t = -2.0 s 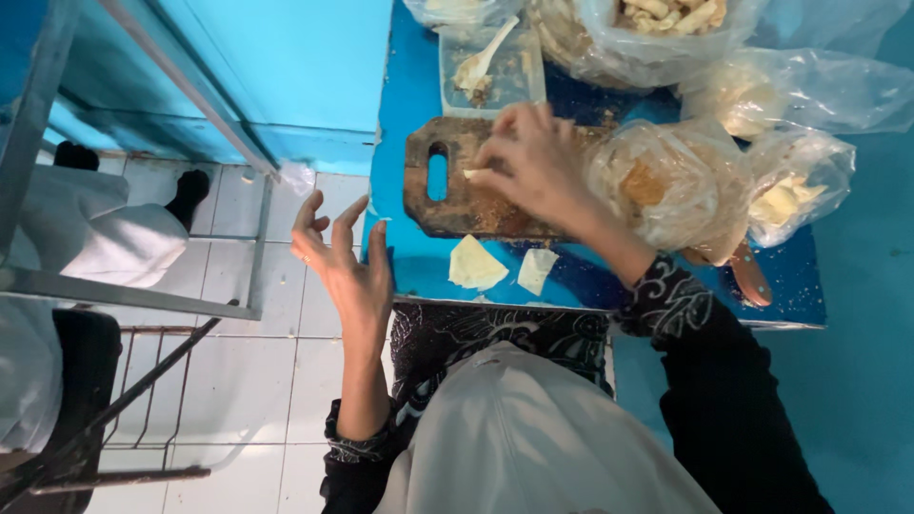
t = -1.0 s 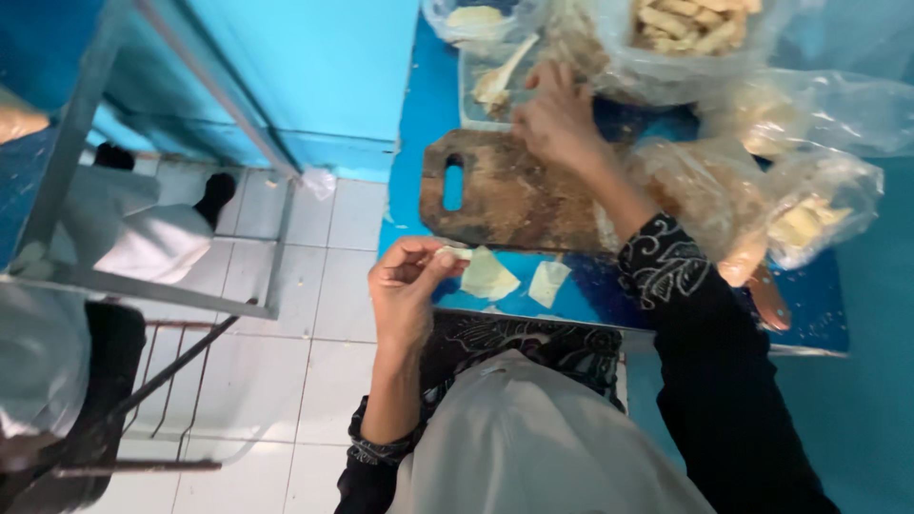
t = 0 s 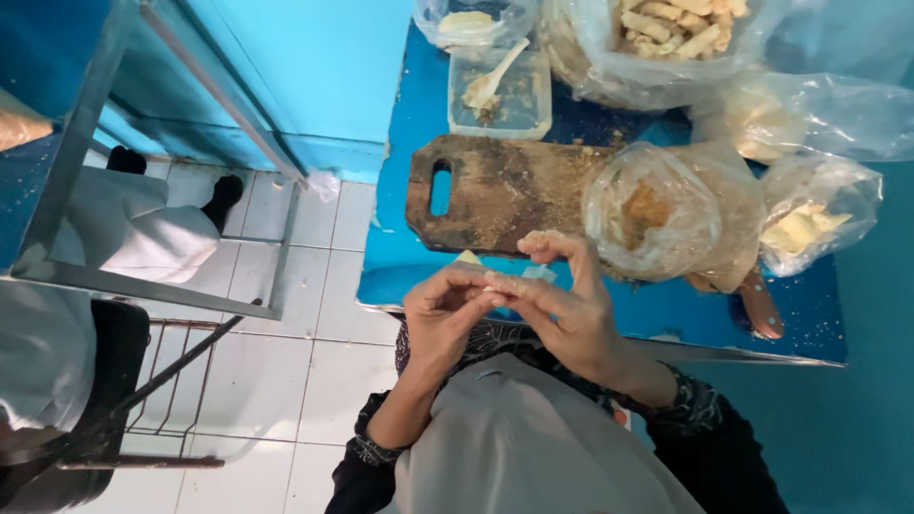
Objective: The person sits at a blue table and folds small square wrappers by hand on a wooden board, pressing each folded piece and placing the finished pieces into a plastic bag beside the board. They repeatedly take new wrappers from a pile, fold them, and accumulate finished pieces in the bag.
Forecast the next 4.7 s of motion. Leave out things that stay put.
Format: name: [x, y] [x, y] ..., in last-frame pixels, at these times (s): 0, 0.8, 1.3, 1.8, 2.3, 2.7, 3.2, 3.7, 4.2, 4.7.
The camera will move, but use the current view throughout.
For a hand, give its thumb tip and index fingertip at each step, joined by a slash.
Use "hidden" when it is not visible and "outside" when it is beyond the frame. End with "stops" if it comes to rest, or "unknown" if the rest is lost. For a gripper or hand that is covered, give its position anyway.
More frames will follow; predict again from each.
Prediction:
small rolled wrapper: [493, 287] [523, 292] [505, 292] hidden hidden hidden hidden hidden hidden hidden
pale yellow wrapper sheet: [468, 258] [468, 258] [468, 258] [468, 258] [494, 271] [493, 263] [501, 263] [493, 269] [488, 272] [412, 260]
left hand: [494, 294]/[490, 281] [517, 300]/[510, 286] [503, 294]/[498, 283] [461, 282]/[445, 272] [480, 284]/[458, 254] [476, 261]/[472, 246] [502, 273]/[496, 269] [477, 268]/[467, 267] [470, 270]/[456, 271] [390, 262]/[367, 245]
right hand: [506, 300]/[495, 275] [542, 291]/[545, 286] [526, 300]/[524, 287] [693, 75]/[701, 55] [491, 281]/[488, 239] [503, 285]/[513, 265] [522, 268]/[519, 260] [524, 258]/[522, 250] [512, 268]/[520, 247] [533, 195]/[547, 177]

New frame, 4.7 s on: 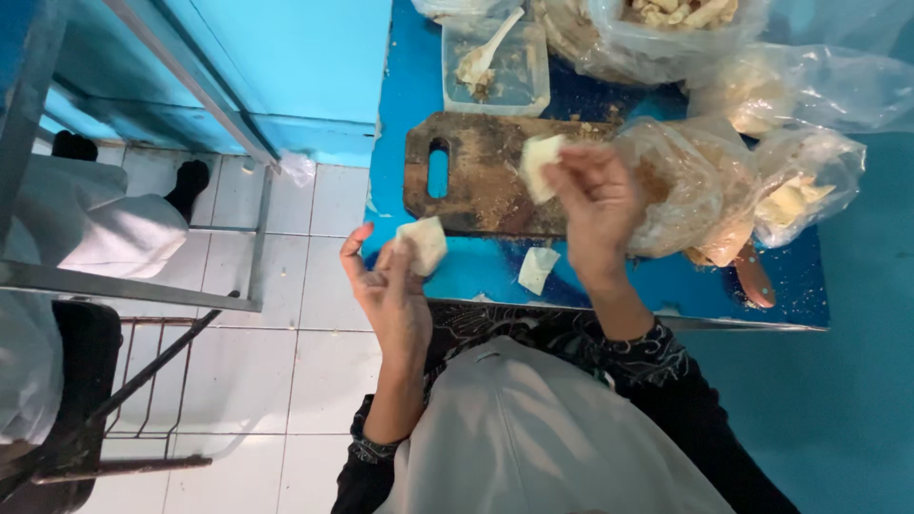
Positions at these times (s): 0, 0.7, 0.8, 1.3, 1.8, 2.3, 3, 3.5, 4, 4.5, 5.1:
pale yellow wrapper sheet: [421, 246] [497, 253] [507, 257] [526, 258] [522, 261] [517, 255] [457, 291] [444, 284] [481, 246] [499, 252] [477, 258]
thin pale wrapper sheet: hidden hidden hidden hidden hidden hidden [554, 180] [477, 167] stops
left hand: [401, 249]/[375, 232] [469, 252]/[486, 247] [478, 254]/[495, 250] [521, 274]/[512, 263] [508, 267]/[497, 252] [515, 273]/[507, 244] [444, 303]/[444, 278] [434, 294]/[431, 269] [477, 254]/[473, 233] [499, 262]/[489, 255] [478, 255]/[474, 244]
right hand: [549, 174]/[564, 155] [530, 260]/[542, 238] [548, 244]/[555, 217] [546, 238]/[552, 220] [551, 285]/[556, 277] [539, 274]/[550, 261] [561, 174]/[560, 162] [516, 175]/[492, 165] [501, 249]/[502, 237] [503, 261]/[487, 224] [499, 255]/[503, 204]

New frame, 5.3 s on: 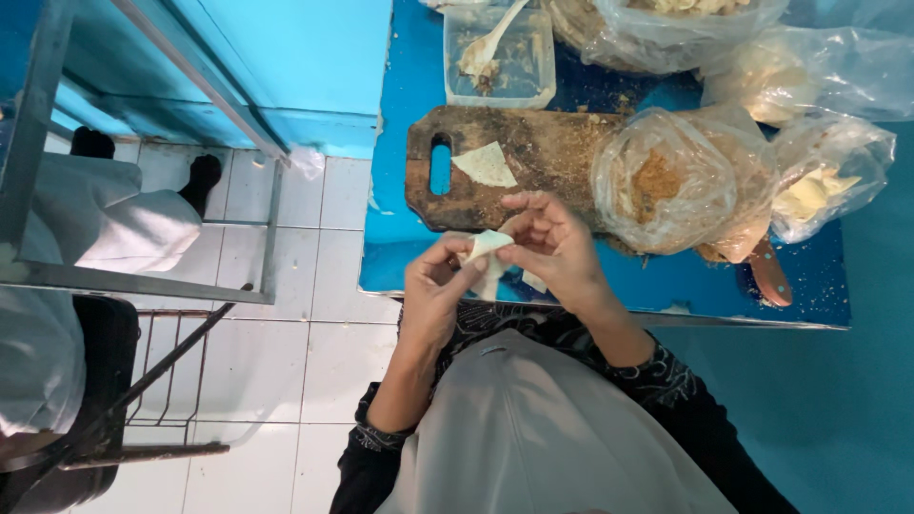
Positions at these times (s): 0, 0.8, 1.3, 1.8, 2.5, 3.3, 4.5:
pale yellow wrapper sheet: [487, 254] [444, 260] [444, 269] [467, 238] [500, 194] [495, 186] [495, 186]
left hand: [483, 263]/[482, 250] [448, 245]/[440, 244] [451, 256]/[446, 248] [447, 236]/[446, 213] [489, 198]/[491, 174] [485, 208]/[487, 190] [480, 208]/[484, 186]
right hand: [501, 251]/[504, 203] [481, 185]/[486, 139] [483, 190]/[482, 157] [488, 254]/[484, 204] [509, 195]/[510, 161] [531, 106]/[505, 87] [529, 121]/[520, 111]

